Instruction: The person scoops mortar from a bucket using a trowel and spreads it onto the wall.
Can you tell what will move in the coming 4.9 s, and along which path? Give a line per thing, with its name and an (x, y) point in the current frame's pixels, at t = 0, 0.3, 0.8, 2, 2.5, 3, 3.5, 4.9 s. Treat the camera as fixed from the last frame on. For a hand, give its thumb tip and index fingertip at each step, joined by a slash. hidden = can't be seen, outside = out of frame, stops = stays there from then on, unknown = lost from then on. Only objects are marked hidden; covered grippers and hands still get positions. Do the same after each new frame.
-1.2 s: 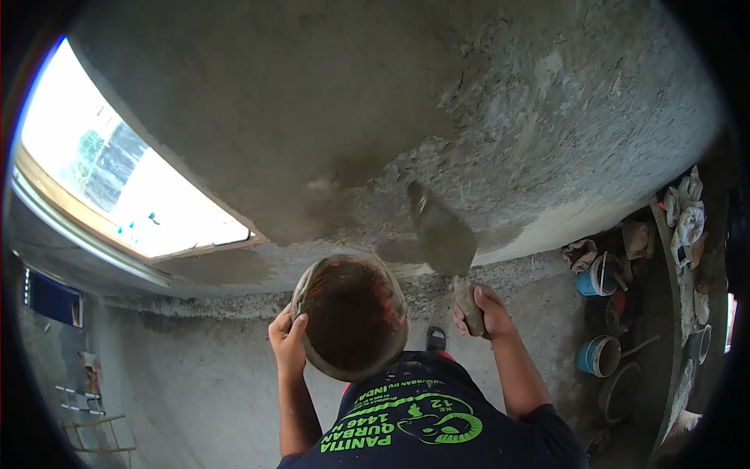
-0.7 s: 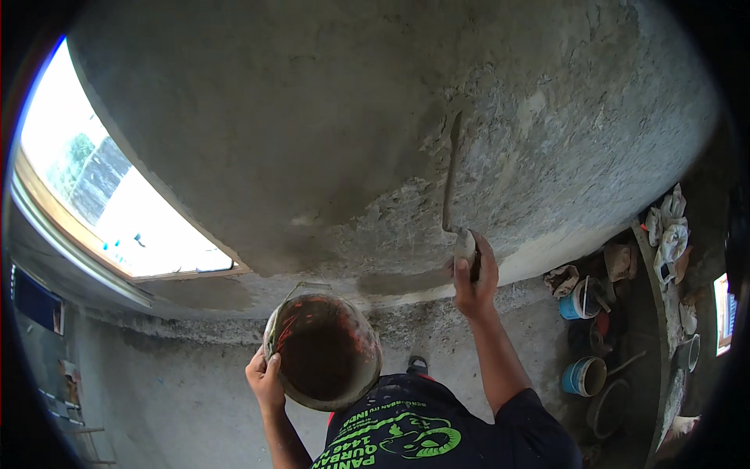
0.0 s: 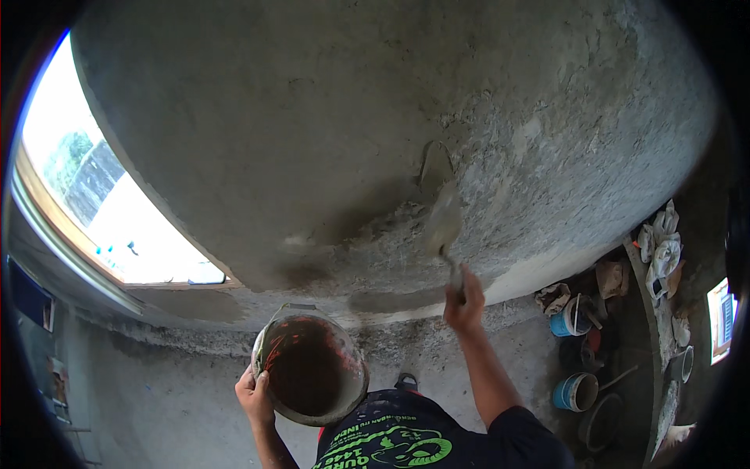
mortar-coated red bucket: (309, 368) (315, 365) (314, 369) (310, 380) (310, 378) (307, 380) (308, 380) (381, 355)
mortar trowel: (444, 234) (426, 215) (426, 194) (409, 205) (430, 181) (451, 184) (460, 212) (454, 343)
left hand: (265, 373)/(267, 360) (270, 370)/(272, 356) (268, 375)/(268, 359) (264, 383)/(267, 369) (264, 384)/(266, 371) (262, 387)/(265, 375) (263, 387)/(265, 374) (339, 354)/(341, 343)
right hand: (449, 283)/(461, 262) (445, 262)/(452, 238) (435, 251)/(445, 228) (428, 257)/(434, 234) (436, 240)/(442, 216) (458, 242)/(469, 219) (460, 263)/(472, 241) (460, 366)/(466, 359)

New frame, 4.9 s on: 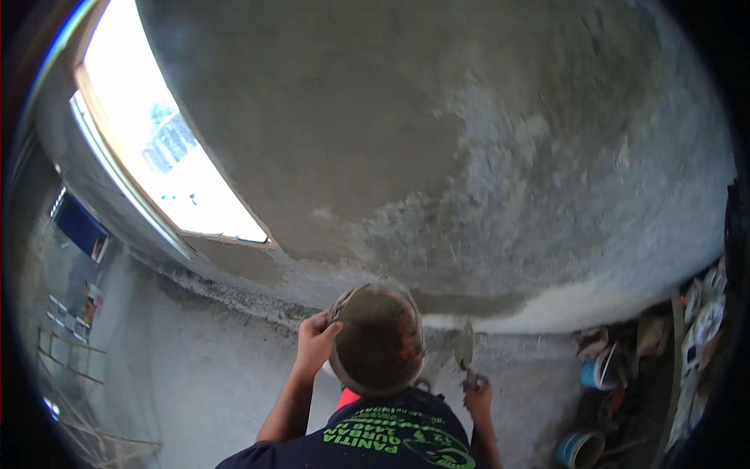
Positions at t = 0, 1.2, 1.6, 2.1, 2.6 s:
mortar-coated red bucket: (375, 339) (430, 356) (426, 358) (430, 359) (418, 360)
mortar trowel: (465, 354) (456, 354) (446, 355) (440, 351) (448, 380)
left hand: (336, 326)/(341, 317) (411, 337)/(401, 335) (409, 338)/(396, 336) (411, 337)/(404, 333) (393, 338)/(384, 334)
right hand: (463, 379)/(473, 374) (483, 379)/(484, 372) (462, 378)/(464, 375) (453, 382)/(460, 373) (484, 393)/(478, 401)

